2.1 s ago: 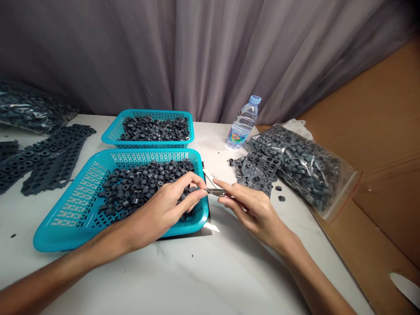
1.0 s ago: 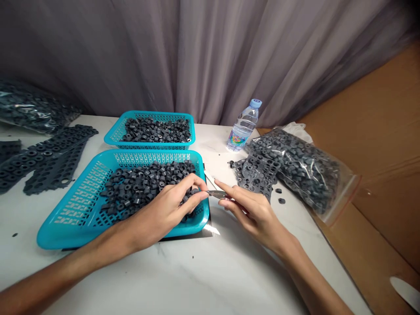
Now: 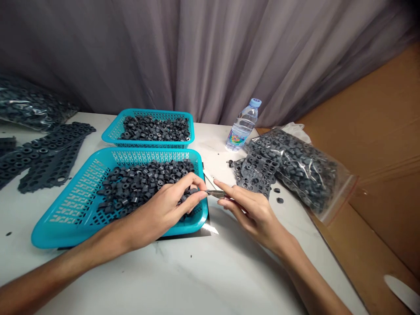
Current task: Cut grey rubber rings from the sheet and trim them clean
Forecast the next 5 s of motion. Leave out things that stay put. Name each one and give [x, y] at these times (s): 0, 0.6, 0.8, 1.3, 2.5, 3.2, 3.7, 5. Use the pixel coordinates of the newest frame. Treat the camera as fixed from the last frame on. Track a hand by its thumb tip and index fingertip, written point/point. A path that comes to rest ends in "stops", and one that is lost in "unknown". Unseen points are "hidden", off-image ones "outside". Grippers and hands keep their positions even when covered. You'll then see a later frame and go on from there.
pink-handled snips: [220, 194] [221, 194] [223, 194] [226, 180] [223, 180] [225, 179] [196, 203] [196, 203]
left hand: [207, 191]/[204, 196] [207, 191]/[204, 197] [208, 191]/[203, 198] [203, 187]/[201, 194] [177, 186]/[166, 204] [147, 176]/[142, 201] [146, 176]/[144, 199] [144, 186]/[148, 200]
right hand: [224, 203]/[215, 181] [225, 204]/[215, 182] [226, 202]/[215, 182] [228, 190]/[223, 171] [226, 185]/[226, 174] [231, 184]/[224, 173] [119, 210]/[135, 203] [153, 185]/[153, 187]

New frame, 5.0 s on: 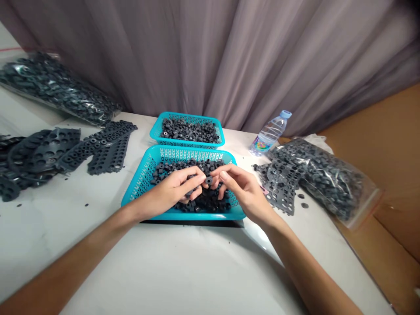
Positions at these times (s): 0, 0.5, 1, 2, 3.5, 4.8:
handful of grey rubber rings: [192, 186] [193, 183] [194, 184] [182, 178] [191, 187] [185, 182]
left hand: [209, 174]/[205, 187] [210, 177]/[207, 188] [208, 182]/[204, 188] [195, 161]/[195, 174] [206, 181]/[201, 195] [197, 164]/[196, 179]
right hand: [218, 174]/[211, 177] [212, 182]/[211, 180] [211, 184]/[208, 175] [208, 186]/[207, 181] [210, 183]/[202, 179] [213, 178]/[207, 179]

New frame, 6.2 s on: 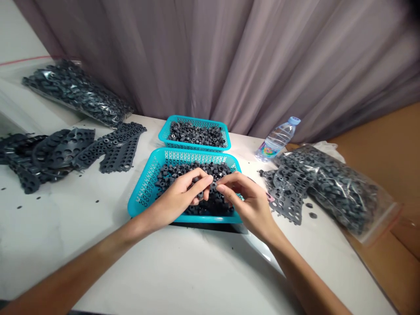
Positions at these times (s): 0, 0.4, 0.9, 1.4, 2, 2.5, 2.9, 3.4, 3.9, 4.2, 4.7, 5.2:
left hand: [214, 177]/[209, 189] [217, 179]/[209, 187] [217, 186]/[213, 194] [218, 186]/[213, 194] [216, 186]/[209, 194] [216, 186]/[210, 193] [217, 181]/[209, 190] [216, 178]/[206, 188] [214, 183]/[209, 189] [215, 181]/[209, 188] [214, 179]/[209, 188] [216, 183]/[210, 191]
right hand: [219, 186]/[218, 189] [218, 189]/[218, 182] [217, 189]/[215, 187] [216, 194]/[216, 185] [216, 193]/[217, 176] [216, 194]/[217, 178] [214, 192]/[215, 185] stops

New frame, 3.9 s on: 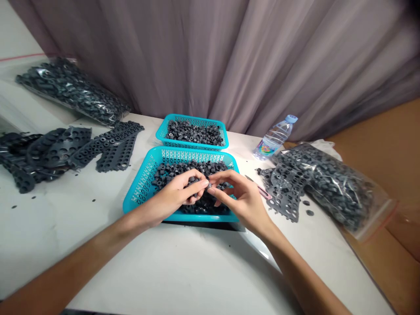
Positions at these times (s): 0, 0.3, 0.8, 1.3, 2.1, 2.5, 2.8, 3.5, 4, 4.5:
left hand: [210, 180]/[205, 187] [211, 179]/[206, 186] [210, 177]/[206, 187] [212, 181]/[206, 189] [213, 183]/[206, 194] [215, 185]/[207, 197] [215, 184]/[208, 195] [214, 185]/[206, 196] [213, 186]/[206, 195] [212, 181]/[205, 191]
right hand: [210, 190]/[209, 182] [210, 190]/[210, 185] [213, 188]/[212, 180] [211, 189]/[211, 181] [215, 184]/[208, 182] [215, 184]/[210, 183] [218, 182]/[212, 178] [216, 185]/[209, 182] [215, 184]/[212, 184] [218, 182]/[216, 176]

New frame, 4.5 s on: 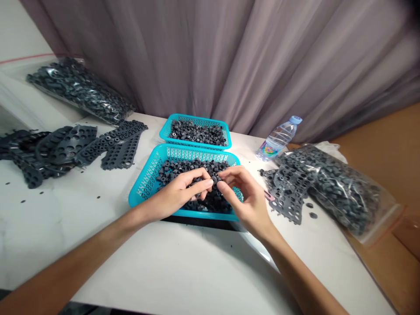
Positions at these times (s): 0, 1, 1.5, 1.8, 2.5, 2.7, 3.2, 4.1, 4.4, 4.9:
left hand: [215, 180]/[208, 191] [216, 186]/[209, 195] [214, 179]/[209, 192] [207, 167]/[205, 184] [213, 176]/[209, 189] [213, 177]/[208, 190] [211, 178]/[209, 185] [215, 180]/[209, 189] [215, 181]/[210, 190] [214, 176]/[208, 188]
right hand: [221, 182]/[219, 176] [218, 183]/[213, 179] [220, 181]/[213, 178] [217, 181]/[212, 177] [213, 188]/[209, 186] [214, 187]/[212, 184] [214, 188]/[214, 180] [216, 183]/[212, 184] [218, 181]/[211, 184] [227, 175]/[216, 178]

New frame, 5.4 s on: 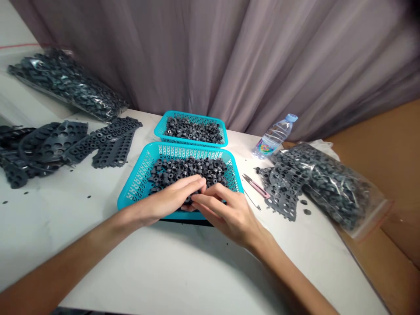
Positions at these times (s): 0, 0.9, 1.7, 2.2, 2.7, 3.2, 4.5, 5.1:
handful of grey rubber rings: [190, 198] [193, 192] [189, 184] [190, 184] [191, 184] [192, 186] [189, 186] [193, 191]
left hand: [206, 179]/[203, 191] [211, 178]/[199, 192] [207, 174]/[203, 185] [209, 175]/[206, 182] [208, 176]/[206, 182] [209, 177]/[203, 189] [204, 170]/[209, 184] [210, 176]/[205, 196]
right hand: [200, 204]/[192, 198] [213, 181]/[209, 181] [211, 183]/[203, 176] [211, 181]/[208, 177] [211, 182]/[209, 180] [209, 185]/[205, 179] [220, 176]/[215, 172] [205, 188]/[203, 189]

